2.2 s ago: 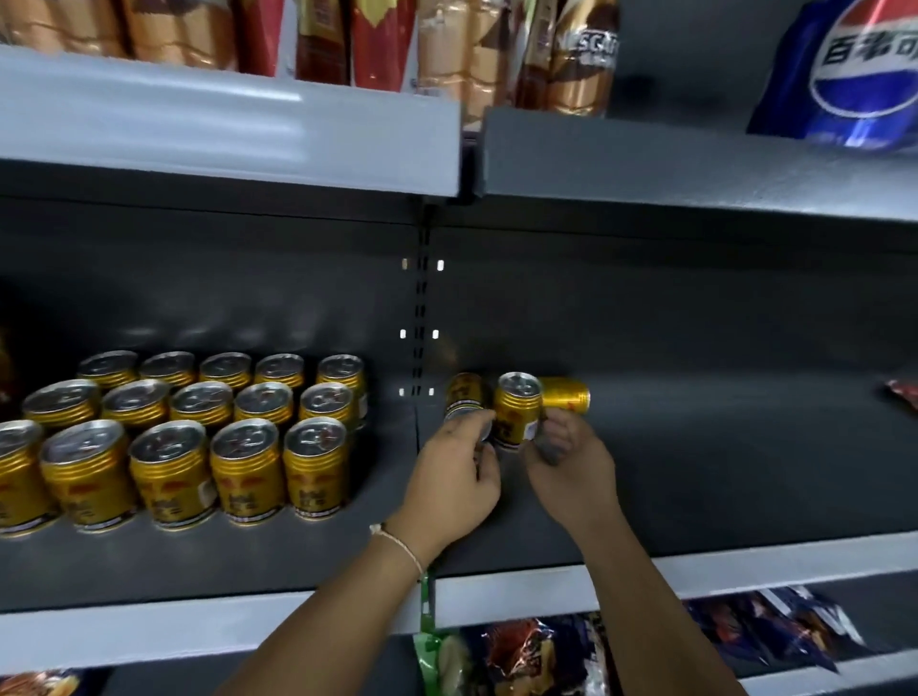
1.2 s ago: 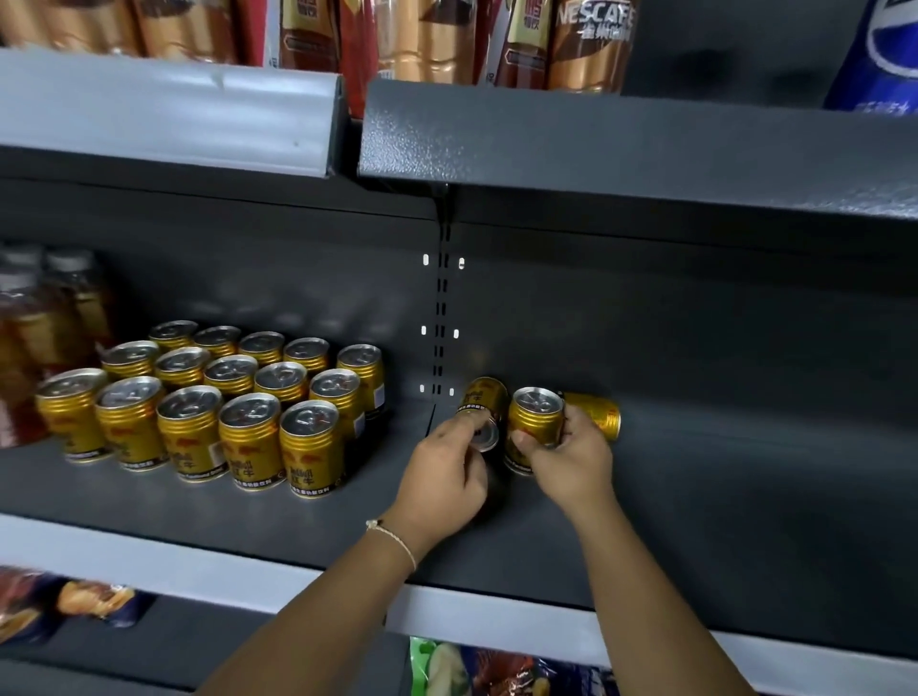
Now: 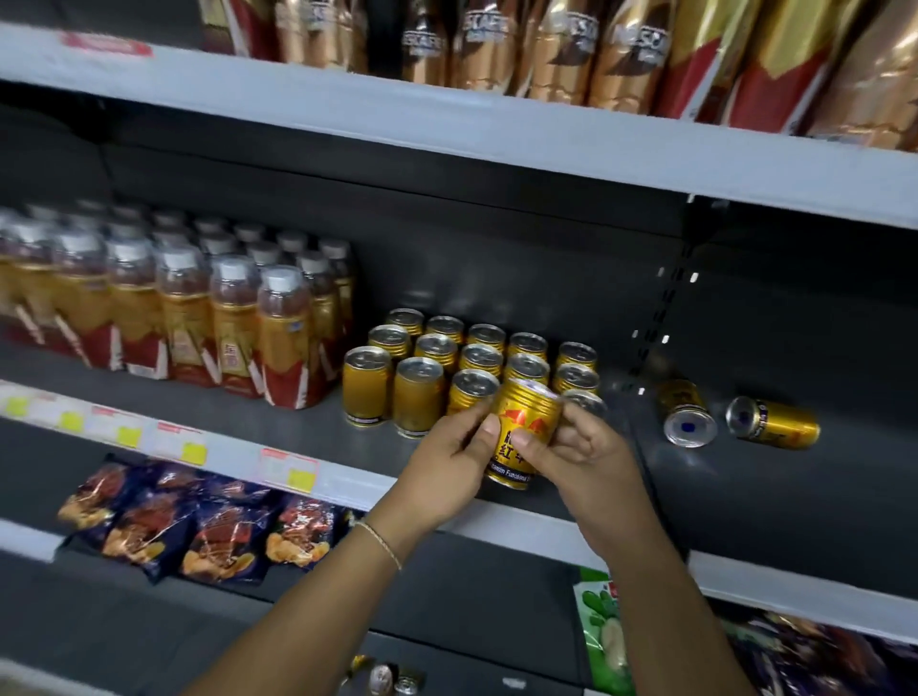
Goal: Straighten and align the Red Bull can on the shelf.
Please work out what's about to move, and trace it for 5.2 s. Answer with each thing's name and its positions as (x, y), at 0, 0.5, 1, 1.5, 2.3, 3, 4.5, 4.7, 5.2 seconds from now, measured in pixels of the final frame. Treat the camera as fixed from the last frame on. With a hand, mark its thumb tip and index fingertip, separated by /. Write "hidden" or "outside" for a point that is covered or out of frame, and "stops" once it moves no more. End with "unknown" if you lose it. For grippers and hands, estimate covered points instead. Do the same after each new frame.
gold Red Bull can: (522, 431) (401, 414) (356, 414) (351, 416) stops
left hand: (497, 417)/(509, 395) (365, 405)/(381, 386) (320, 403)/(342, 389) (311, 415)/(335, 395) (306, 433)/(336, 394) (337, 394)/(365, 391) (659, 412)/(664, 386) (660, 413)/(665, 388) (688, 395)/(695, 403)
right hand: (515, 441)/(525, 399) (388, 434)/(418, 379) (337, 437)/(365, 388) (329, 443)/(355, 389) (337, 447)/(362, 392) (433, 397)/(441, 373) (675, 394)/(711, 400) (673, 399)/(700, 408) (713, 398)/(714, 405)

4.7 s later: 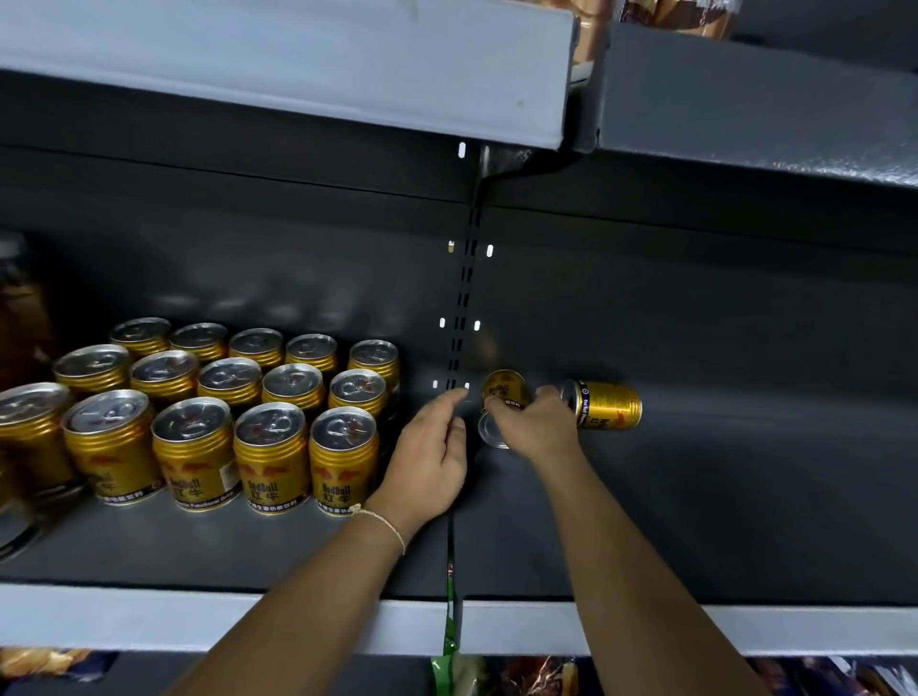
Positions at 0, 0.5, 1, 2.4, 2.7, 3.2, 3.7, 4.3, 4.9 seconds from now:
gold Red Bull can: (11, 514) (11, 514) (11, 514) (31, 484) (54, 478) (69, 477) (94, 474) (98, 474) (31, 472)
gold Red Bull can: (502, 397) (503, 403) (425, 402) (82, 497) (84, 501) (101, 499) (104, 498) (84, 501) (89, 498)
left hand: (458, 421)/(466, 388) (476, 399)/(493, 404) (402, 357)/(409, 351) outside outside outside outside outside outside
right hand: (488, 396)/(525, 400) (512, 395)/(520, 401) (402, 460)/(428, 399) outside/(34, 500) outside/(36, 500) (2, 565)/(83, 489) (7, 567)/(89, 487) outside/(53, 501) (3, 558)/(94, 487)

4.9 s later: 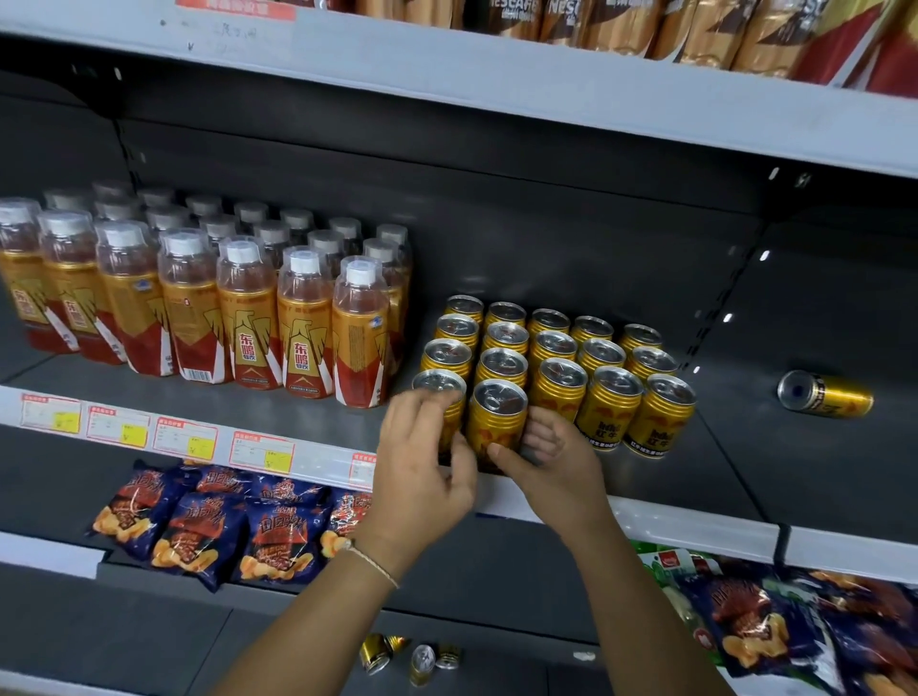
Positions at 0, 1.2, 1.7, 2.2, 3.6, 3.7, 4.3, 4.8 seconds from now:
gold Red Bull can: (826, 393) (835, 395) (803, 392) (802, 393) (710, 390) (686, 389) (578, 424) (563, 432)
left hand: (460, 435)/(457, 390) (829, 405)/(829, 382) (812, 399)/(806, 378) (798, 369)/(798, 374) (721, 365)/(715, 343) (690, 369)/(694, 348) (549, 403)/(562, 377) (536, 424)/(540, 398)
right hand: (489, 451)/(515, 413) (834, 404)/(848, 396) (795, 395)/(848, 385) (816, 409)/(838, 356) (712, 426)/(717, 363) (676, 432)/(693, 366) (563, 464)/(592, 395) (545, 473)/(571, 407)

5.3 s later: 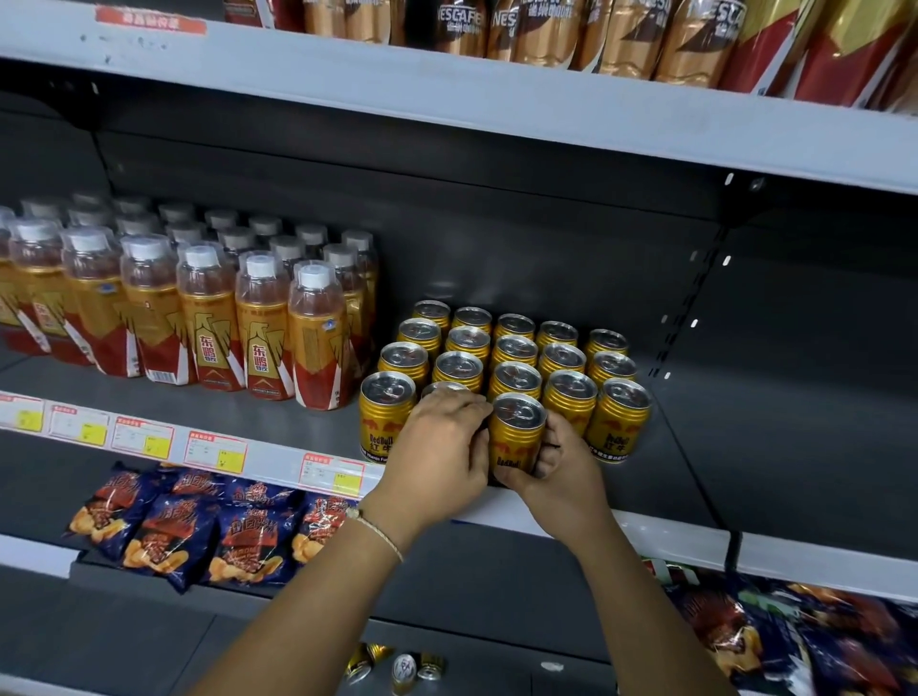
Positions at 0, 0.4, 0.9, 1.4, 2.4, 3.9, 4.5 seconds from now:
gold Red Bull can: (443, 393) (459, 404) (447, 424) (446, 425) (443, 425) (446, 410) (446, 410)
left hand: (482, 435)/(488, 406) (459, 418)/(468, 390) (455, 422)/(437, 376) (460, 432)/(434, 376) (413, 394)/(386, 342) (400, 312)/(419, 322) (413, 336)/(414, 324)
right hand: (492, 477)/(523, 412) (499, 452)/(536, 390) (499, 450)/(523, 397) (497, 449)/(520, 397) (450, 399)/(476, 353) (442, 377)/(466, 345) (451, 375)/(448, 355)

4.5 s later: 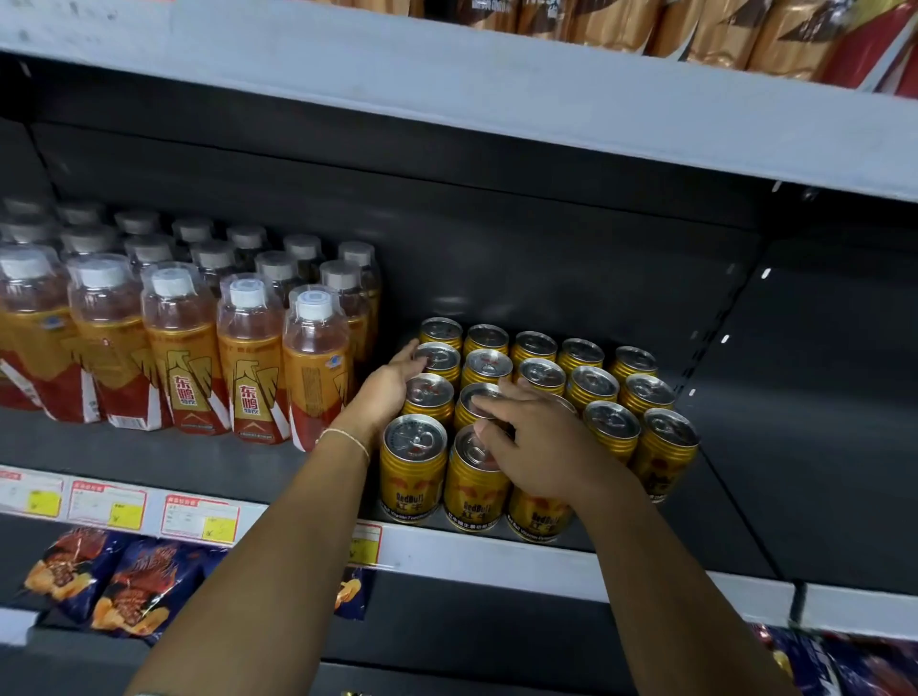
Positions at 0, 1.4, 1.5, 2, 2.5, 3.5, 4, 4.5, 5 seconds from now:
left hand: (425, 362)/(422, 345) (426, 340)/(437, 349) (425, 343)/(420, 336) (633, 524)/(593, 402) (668, 474)/(618, 388) (647, 389)/(603, 362) (626, 397)/(598, 361) (624, 389)/(594, 357) (623, 410)/(591, 372)
right hand: (479, 417)/(471, 389) (521, 390)/(515, 359) (593, 374)/(591, 351) (631, 430)/(641, 394) (659, 404)/(667, 378) (661, 366)/(634, 374) (658, 364)/(625, 379) (678, 381)/(652, 382) (659, 400)/(655, 385)

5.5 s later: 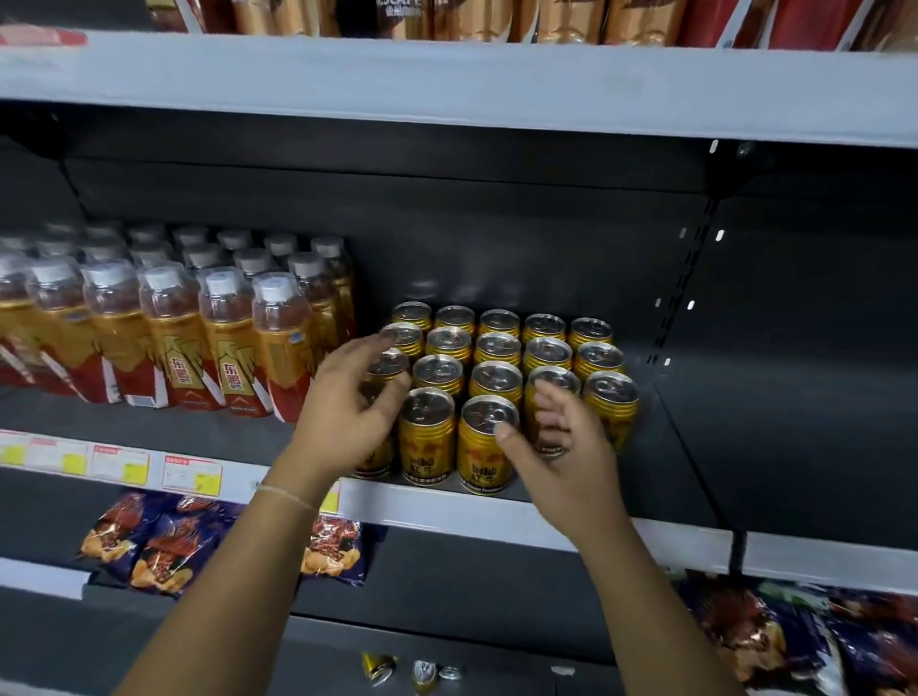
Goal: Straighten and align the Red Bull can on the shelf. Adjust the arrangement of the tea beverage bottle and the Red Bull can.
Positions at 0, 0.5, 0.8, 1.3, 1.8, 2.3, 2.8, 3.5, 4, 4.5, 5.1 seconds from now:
gold Red Bull can: (426, 435) (422, 434) (422, 434) (428, 433) (429, 430) (426, 469) (426, 469) (426, 469) (426, 469) hidden hidden
gold Red Bull can: (486, 443) (488, 441) (487, 442) (482, 436) (478, 429) (473, 422) stops
gold and red beverage bottle with clear cap: (285, 347) (285, 347) (285, 347) (285, 347) (285, 347) (285, 347) (281, 350) (306, 350) stops
left hand: (406, 374)/(394, 336) (426, 461)/(333, 374) (417, 465)/(330, 374) (389, 443)/(351, 389) (387, 448)/(353, 395) (264, 378)/(265, 355) (232, 353)/(234, 338) (285, 390)/(268, 392) (292, 406)/(264, 411) (288, 405)/(255, 413) (287, 406)/(256, 414)
right hand: (501, 431)/(532, 380) (458, 467)/(522, 400) (458, 465)/(529, 398) (410, 433)/(423, 412) (412, 433)/(426, 413) (314, 356)/(320, 332) (255, 284)/(267, 256) (251, 285)/(291, 273) (246, 293)/(290, 281) (249, 289)/(299, 272) (261, 333)/(279, 289)

